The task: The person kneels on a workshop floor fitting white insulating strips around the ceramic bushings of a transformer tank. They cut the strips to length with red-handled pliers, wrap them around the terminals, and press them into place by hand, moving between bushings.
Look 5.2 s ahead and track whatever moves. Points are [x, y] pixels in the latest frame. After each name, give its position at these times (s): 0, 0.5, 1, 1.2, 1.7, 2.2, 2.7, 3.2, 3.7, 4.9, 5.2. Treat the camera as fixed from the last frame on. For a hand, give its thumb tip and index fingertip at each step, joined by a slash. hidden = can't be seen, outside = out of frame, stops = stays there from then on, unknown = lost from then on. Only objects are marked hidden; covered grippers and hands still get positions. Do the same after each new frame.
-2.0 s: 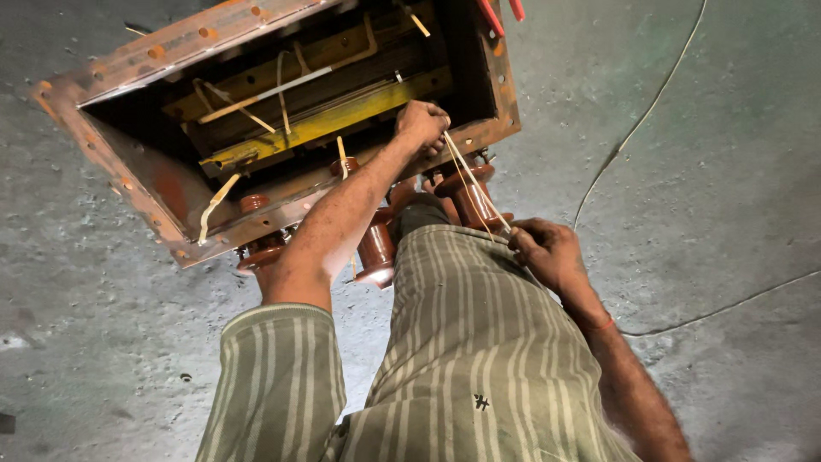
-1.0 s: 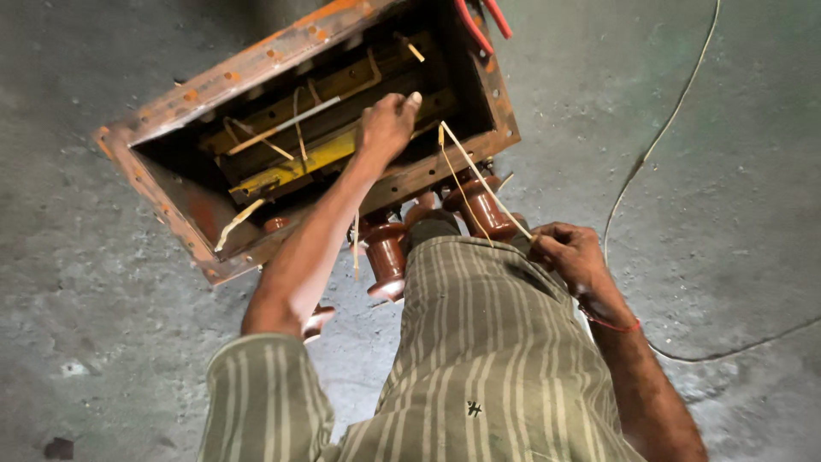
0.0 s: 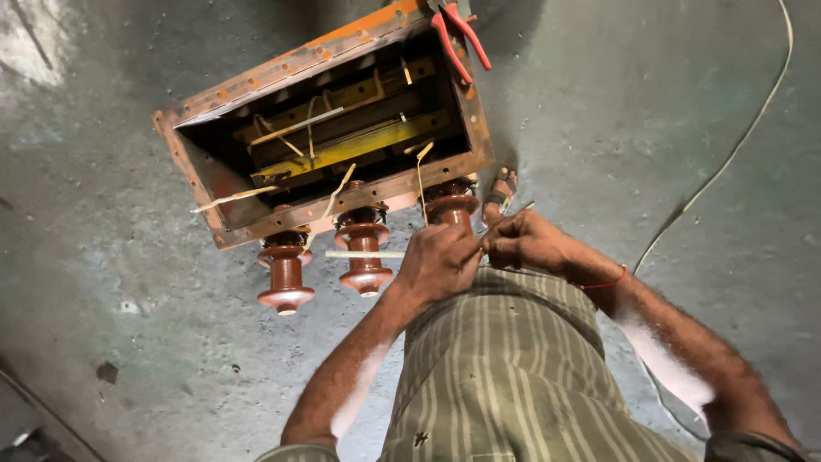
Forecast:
red-handled pliers: [454, 31] [441, 8] [484, 42] [543, 160] [546, 209] [526, 221] [670, 386] [579, 334] [635, 373] outside outside
white insulating strip: [404, 254] [489, 261] [474, 223] [484, 115] [576, 110] [570, 118] [584, 203] [676, 238] [630, 290] [786, 176] [735, 223]
left hand: [478, 254]/[474, 249] [484, 274]/[477, 272] [466, 244]/[463, 244] [455, 194]/[458, 200] [511, 188]/[504, 184] [494, 218]/[490, 219] [625, 425]/[626, 396] [666, 334]/[634, 277] [679, 429]/[665, 353] [666, 225]/[652, 213] [675, 238]/[664, 234]
right hand: [489, 248]/[486, 258] [440, 70]/[456, 30] [497, 99]/[493, 92] [557, 207]/[563, 181] [544, 259]/[526, 228] [550, 247]/[547, 232] [570, 358]/[525, 324] [521, 302]/[495, 275] [632, 331]/[634, 254] outside [813, 191]/[806, 167]

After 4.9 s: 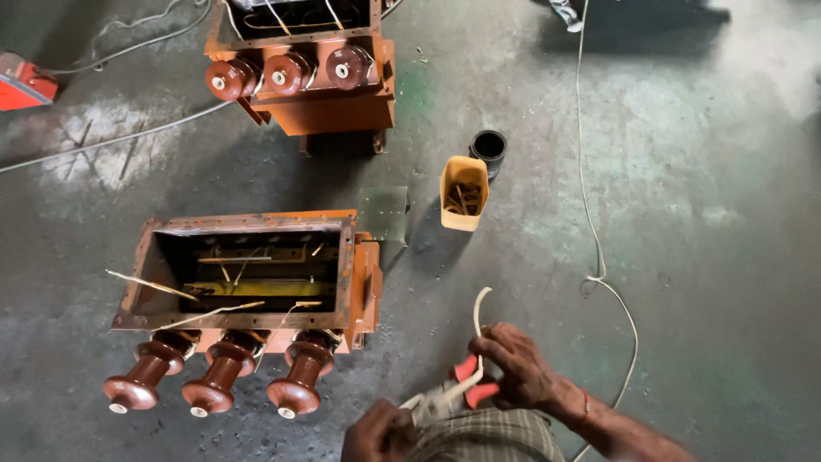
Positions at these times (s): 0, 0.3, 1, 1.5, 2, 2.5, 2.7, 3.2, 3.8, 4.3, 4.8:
red-handled pliers: [457, 388] [438, 406] [478, 221] [458, 150] [453, 158] [386, 193] [339, 175] [308, 217] [295, 230] [299, 237] [299, 237]
white insulating strip: [459, 385] [434, 415] [318, 353] [355, 380] [372, 385] [378, 337] [367, 346] [310, 370] [271, 446] outside [207, 449]
thin lead wire with yellow sleeve: [287, 316] [287, 316] [287, 316] [287, 316] [287, 316] [287, 316] [287, 316] [287, 316] [287, 316] [275, 336] [288, 321]
left hand: [409, 411]/[406, 401] [413, 425]/[410, 422] [323, 355]/[321, 345] [365, 375]/[363, 380] [382, 383]/[378, 384] [376, 341]/[370, 337] [371, 348]/[365, 348] [311, 370]/[304, 374] [252, 414]/[251, 410] [266, 408]/[260, 405] [236, 397]/[242, 385]
right hand: [471, 393]/[471, 347] [462, 395]/[446, 372] [477, 253]/[482, 227] [460, 179]/[482, 153] [457, 188]/[458, 189] [409, 237]/[398, 232] [380, 216]/[376, 228] [324, 244]/[320, 227] [324, 255]/[324, 242] [276, 359]/[262, 350] [277, 350]/[266, 347]

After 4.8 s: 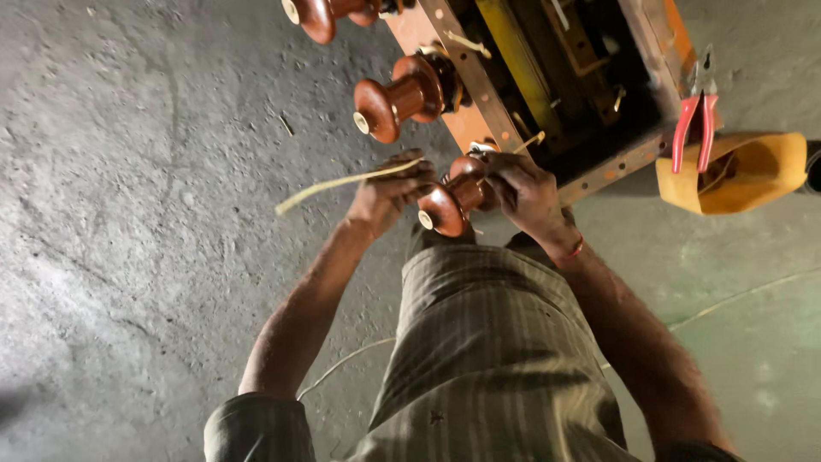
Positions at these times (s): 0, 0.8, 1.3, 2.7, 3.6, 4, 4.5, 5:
white insulating strip: [349, 180] [382, 205] [372, 217] [416, 202] [450, 185] [449, 187] [471, 176] [473, 177]
thin lead wire with yellow sleeve: [521, 146] [514, 157] [518, 157] [498, 159] [540, 140] stops
left hand: [412, 168]/[421, 153] [428, 203]/[436, 198] [432, 204]/[436, 194] [485, 174]/[486, 165] [497, 161]/[498, 153] [497, 169]/[487, 143] [509, 158]/[506, 141] [525, 151]/[532, 123]
right hand: [489, 174]/[487, 162] [461, 193]/[467, 182] [455, 202]/[467, 184] [515, 146]/[503, 134] [512, 140]/[512, 126] [511, 144]/[519, 121] [540, 140]/[553, 106] [548, 134]/[543, 120]

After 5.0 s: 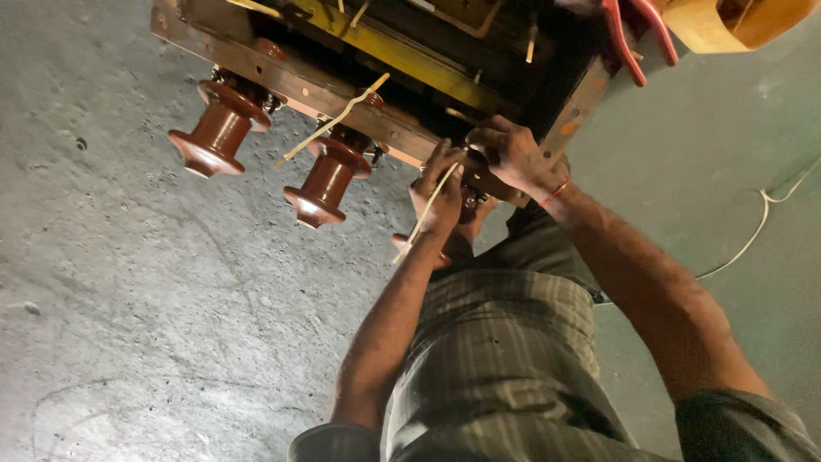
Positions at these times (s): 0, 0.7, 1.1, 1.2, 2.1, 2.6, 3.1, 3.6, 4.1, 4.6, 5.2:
red-handled pliers: [635, 32] [635, 32] [635, 32] [635, 32] [635, 32] outside [613, 172] [552, 223] [493, 219] [587, 239] [590, 274]
white insulating strip: [426, 210] [435, 200] [437, 193] [433, 191] [440, 185] [436, 178] [448, 158] [481, 146] [493, 145] [503, 206] [507, 233]
thin lead wire with yellow sleeve: [464, 144] [469, 122] [472, 134] [468, 135] [466, 133] [470, 133] [470, 133] [489, 125] [495, 128] [470, 131] [477, 152]
left hand: [460, 158]/[448, 131] [470, 156]/[454, 133] [469, 146]/[467, 136] [470, 143]/[468, 132] [449, 187]/[440, 172] [411, 247]/[385, 225] [439, 203]/[440, 185] [505, 214]/[533, 180] [523, 211]/[544, 178] [511, 198]/[533, 160] [517, 252]/[533, 247]
right hand: [466, 136]/[452, 129] [453, 137]/[448, 123] [455, 127]/[454, 113] [454, 133]/[451, 118] [448, 130]/[442, 117] [590, 41]/outside [575, 197]/[576, 186] [507, 231]/[525, 221] [493, 230]/[502, 221] [524, 230]/[559, 222] [534, 263]/[540, 262]

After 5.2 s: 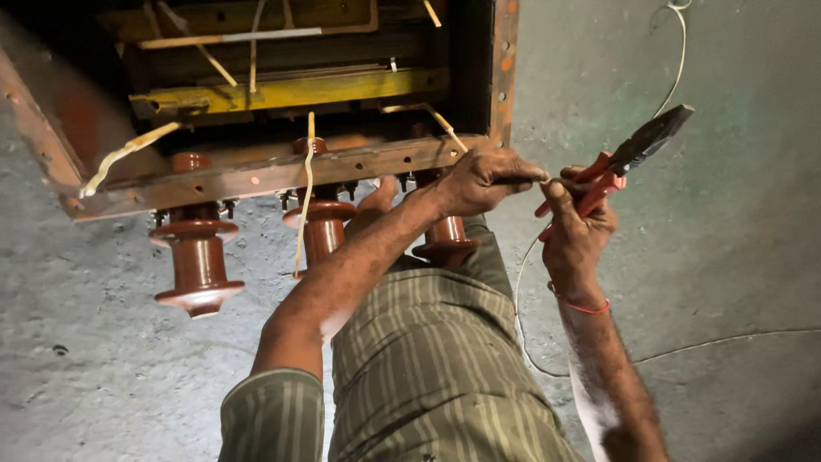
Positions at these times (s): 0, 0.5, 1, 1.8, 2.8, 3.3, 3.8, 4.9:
red-handled pliers: [613, 167] [595, 228] [537, 224] [525, 206] [514, 207] [600, 215] [502, 219] [552, 175]
white insulating strip: [513, 177] [506, 185] [507, 180] [502, 184] [490, 190] [490, 182] [482, 186] [478, 189]
left hand: [534, 188]/[546, 175] [532, 189]/[532, 182] [521, 184]/[523, 180] [506, 193]/[507, 190] [523, 227]/[505, 201] [519, 206]/[475, 189] [506, 229]/[478, 195] [490, 204]/[479, 200]
right hand: [556, 188]/[559, 183] [561, 238]/[578, 236] [495, 239]/[507, 237] [498, 238]/[513, 230] [497, 239]/[506, 234] [571, 217]/[556, 218] [476, 249]/[471, 235] [508, 203]/[499, 190]

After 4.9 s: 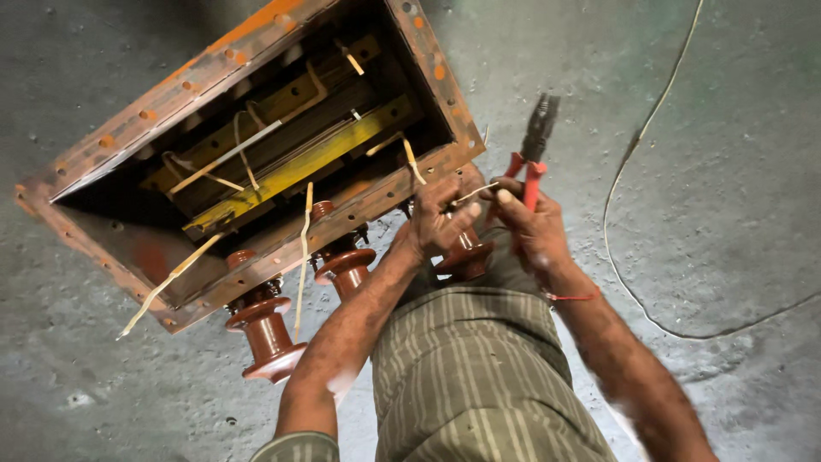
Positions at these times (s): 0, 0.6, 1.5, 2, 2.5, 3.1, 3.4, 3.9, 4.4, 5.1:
red-handled pliers: [531, 154] [558, 174] [543, 247] [536, 250] [539, 250] [547, 266] [545, 282] [556, 275] [540, 286] [538, 285]
white insulating strip: [468, 195] [432, 179] [426, 189] [424, 191] [422, 194] [429, 200] stops
left hand: [475, 209]/[466, 207] [503, 205]/[512, 173] [505, 216]/[507, 203] [505, 221]/[509, 203] [505, 223]/[510, 203] [505, 249]/[508, 216] [500, 257]/[497, 233] [506, 251]/[511, 214] [511, 250]/[509, 229] [508, 250]/[509, 232]
right hand: [505, 196]/[495, 185] [527, 206]/[528, 192] [534, 268]/[541, 256] [516, 269]/[531, 261] [521, 257]/[531, 253] [557, 307]/[543, 304] [569, 313]/[532, 304] [554, 323]/[549, 310] [521, 324]/[521, 314] [523, 327]/[518, 315]

